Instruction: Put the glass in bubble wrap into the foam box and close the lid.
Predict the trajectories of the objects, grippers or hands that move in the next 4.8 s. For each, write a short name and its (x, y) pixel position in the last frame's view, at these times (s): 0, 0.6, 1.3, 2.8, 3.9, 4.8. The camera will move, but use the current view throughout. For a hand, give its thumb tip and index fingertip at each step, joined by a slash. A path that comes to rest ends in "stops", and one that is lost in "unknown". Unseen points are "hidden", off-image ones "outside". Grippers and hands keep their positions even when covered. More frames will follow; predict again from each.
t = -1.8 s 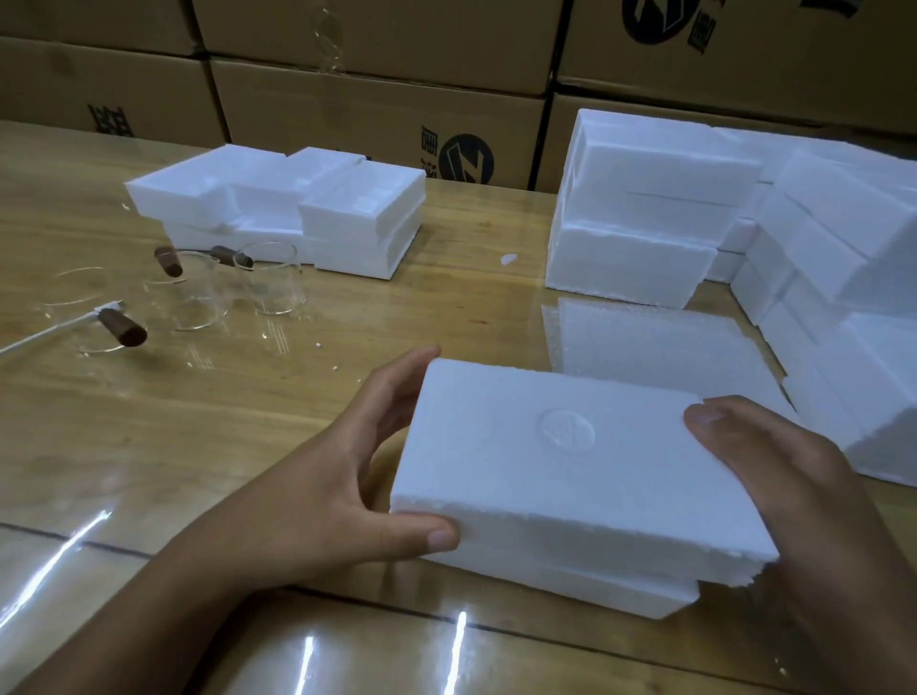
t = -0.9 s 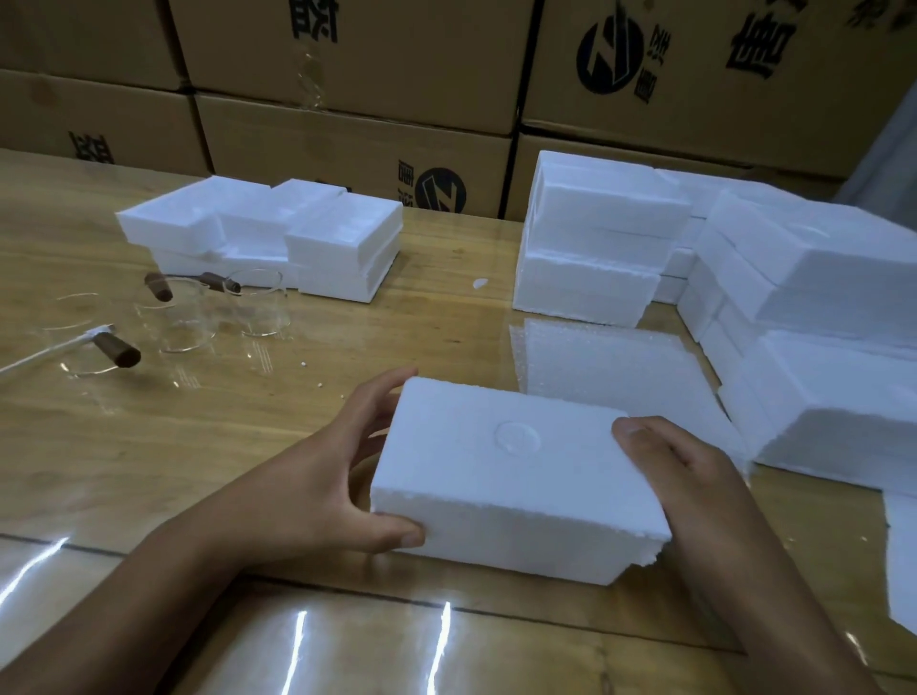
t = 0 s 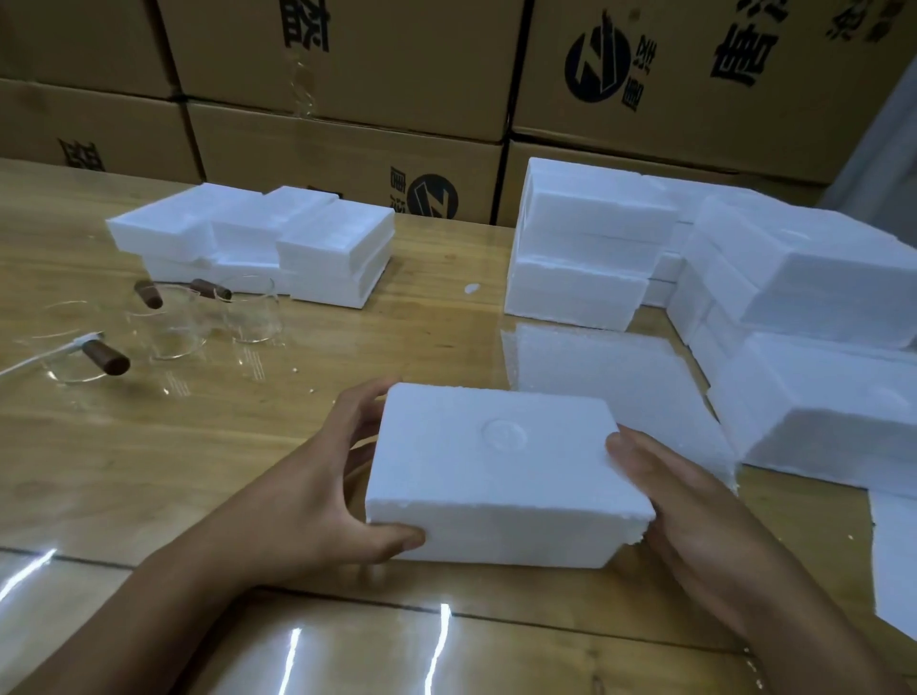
white foam box with lid: (502, 473) (487, 471) (480, 471) (512, 485) (505, 476) (558, 467)
left hand: (411, 539)/(407, 382) (417, 540)/(408, 381) (419, 561)/(402, 377) (506, 311)/(536, 303) (406, 553)/(425, 477) (458, 533)/(479, 481)
right hand: (609, 431)/(573, 421) (469, 479)/(419, 437) (467, 497)/(417, 437) (531, 413)/(487, 417) (588, 568)/(579, 512) (660, 537)/(655, 527)

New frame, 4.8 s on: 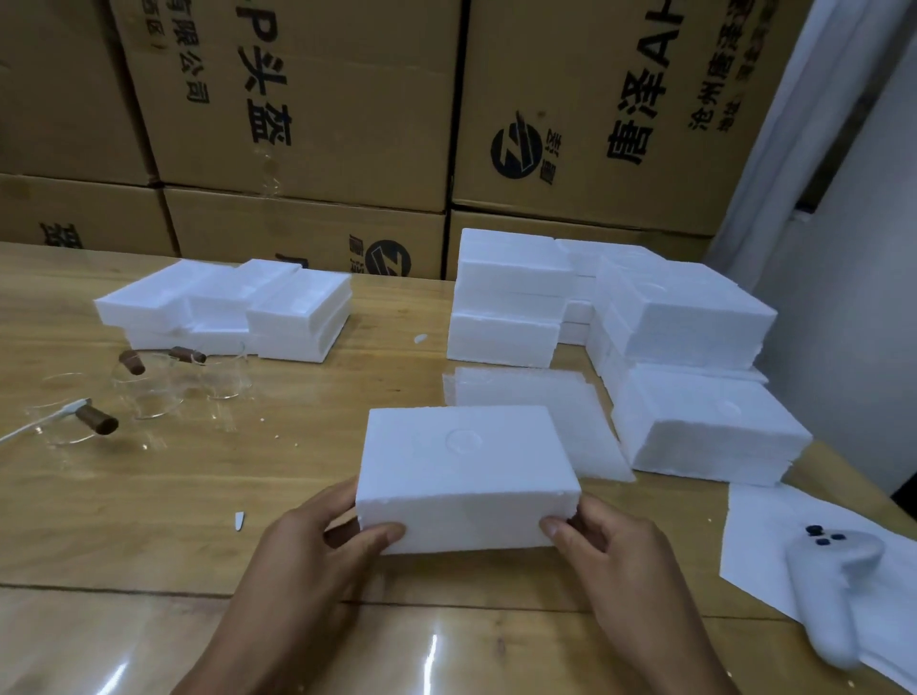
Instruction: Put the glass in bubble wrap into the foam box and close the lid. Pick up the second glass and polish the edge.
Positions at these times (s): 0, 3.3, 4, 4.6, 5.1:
white foam box with lid: (466, 477) hidden (711, 365) stops
glass cup with wooden handle: (219, 370) (228, 317) (446, 267) (465, 311) (458, 331)
left hand: (392, 536)/(404, 491) (288, 397)/(277, 411) (487, 308)/(462, 249) (467, 337)/(425, 270) (462, 371)/(459, 323)
right hand: (544, 525)/(534, 515) (231, 329)/(268, 312) (540, 237)/(508, 275) (522, 314)/(513, 333) (511, 333)/(503, 349)

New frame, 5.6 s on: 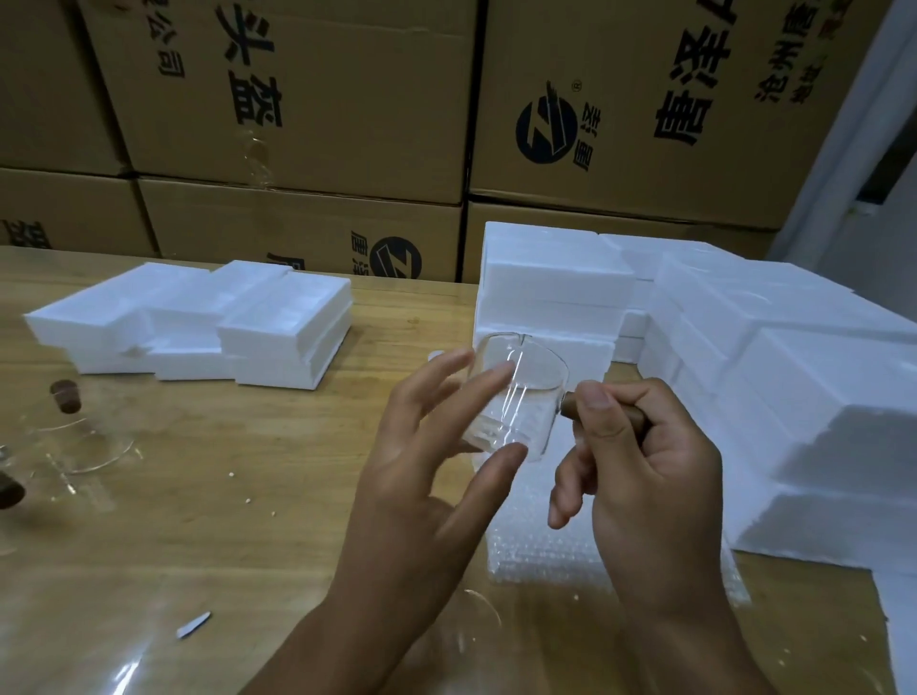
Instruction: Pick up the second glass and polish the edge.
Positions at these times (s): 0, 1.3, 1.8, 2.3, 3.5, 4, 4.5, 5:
glass cup with wooden handle: (513, 396) (486, 417) (497, 437) (472, 474) (501, 447) (480, 466) (461, 502) (478, 462)
left hand: (517, 450)/(512, 360) (523, 463)/(465, 372) (518, 466)/(480, 366) (487, 468)/(502, 406) (486, 430)/(462, 359) (474, 454)/(504, 386) (454, 471)/(507, 422) (449, 427)/(486, 398)
right hand: (594, 386)/(570, 415) (570, 402)/(547, 428) (568, 415)/(554, 427) (530, 447)/(517, 454) (594, 410)/(566, 414) (573, 419)/(539, 426) (537, 430)/(515, 451) (561, 417)/(541, 434)

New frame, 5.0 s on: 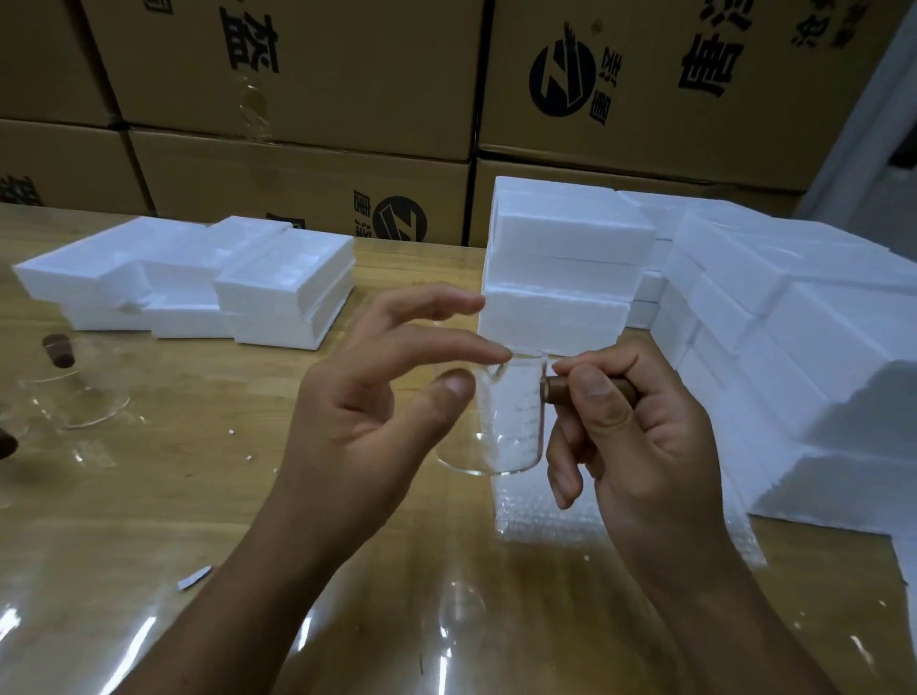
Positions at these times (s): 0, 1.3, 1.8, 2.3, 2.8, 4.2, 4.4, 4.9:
glass cup with wooden handle: (491, 413) (492, 417) (485, 458) (512, 408) (540, 383) (480, 453) (491, 430) (520, 386)
left hand: (461, 373)/(502, 341) (484, 380)/(510, 338) (459, 441)/(546, 390) (501, 367)/(518, 315) (476, 364)/(504, 288) (453, 408)/(533, 383) (479, 380)/(523, 356) (491, 366)/(510, 271)
right hand: (582, 366)/(558, 387) (593, 378)/(565, 389) (575, 388)/(554, 411) (610, 366)/(575, 386) (643, 351)/(595, 372) (560, 380)/(546, 413) (590, 375)/(561, 405) (604, 347)/(570, 394)

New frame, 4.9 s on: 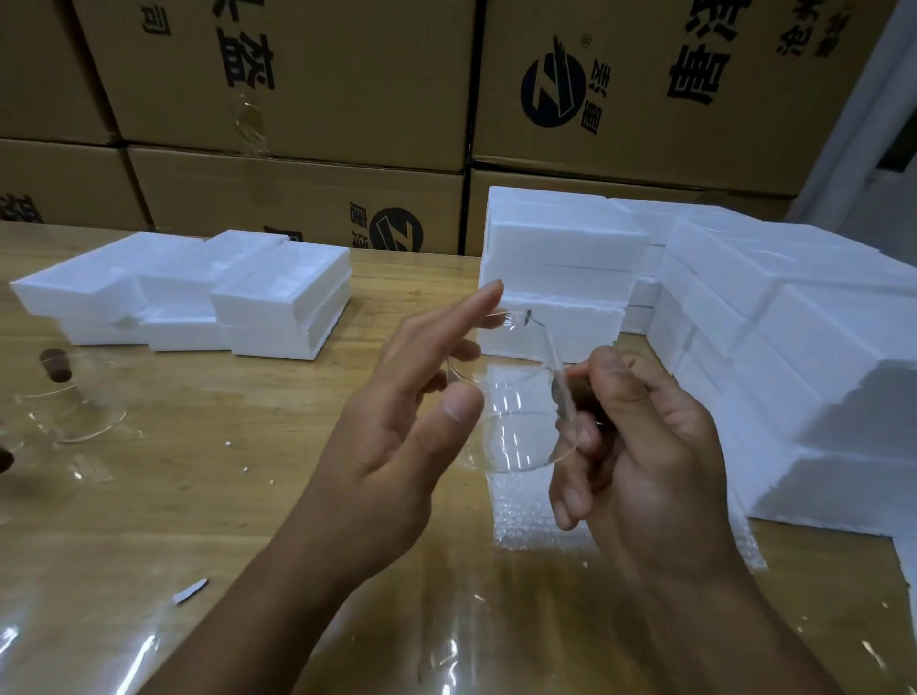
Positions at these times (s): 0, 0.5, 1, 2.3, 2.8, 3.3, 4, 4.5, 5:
glass cup with wooden handle: (512, 391) (532, 374) (511, 378) (523, 375) (487, 380) (510, 368) (479, 380) (467, 365) (463, 376)
left hand: (480, 371)/(500, 278) (493, 416)/(485, 285) (532, 450)/(476, 291) (512, 418)/(469, 288) (534, 442)/(460, 296) (451, 365)/(465, 290) (466, 366)/(471, 320) (465, 359)/(440, 293) (514, 396)/(450, 308)
right hand: (595, 351)/(562, 398) (604, 344)/(593, 401) (597, 349)/(558, 396) (605, 351)/(573, 397) (583, 361)/(539, 395) (597, 355)/(565, 387) (539, 380)/(525, 387) (548, 377)/(533, 351) (547, 380)/(532, 353)

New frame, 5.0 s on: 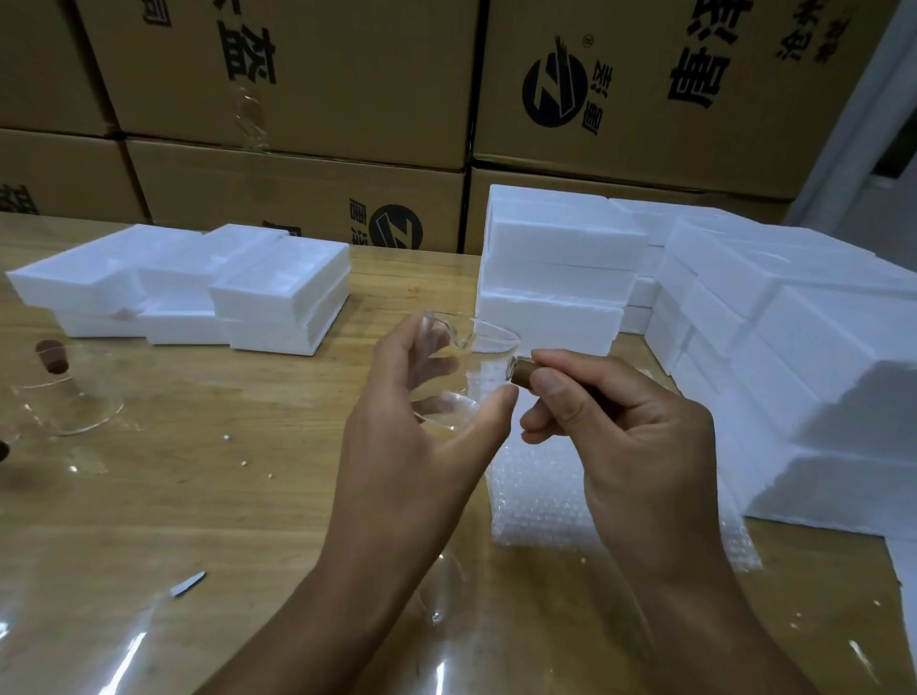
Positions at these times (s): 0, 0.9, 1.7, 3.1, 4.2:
glass cup with wooden handle: (466, 370) (467, 363) (507, 355) (650, 316) (655, 323)
bubble wrap sheet: (562, 470) (562, 470) (562, 470) (535, 499) (504, 451)
left hand: (516, 391)/(453, 302) (433, 338)/(472, 318) (485, 370)/(474, 293) (434, 454)/(432, 442) (481, 513)/(493, 494)
right hand: (549, 375)/(535, 348) (531, 388)/(522, 348) (579, 366)/(561, 355) (729, 337)/(702, 346) (733, 345)/(709, 351)

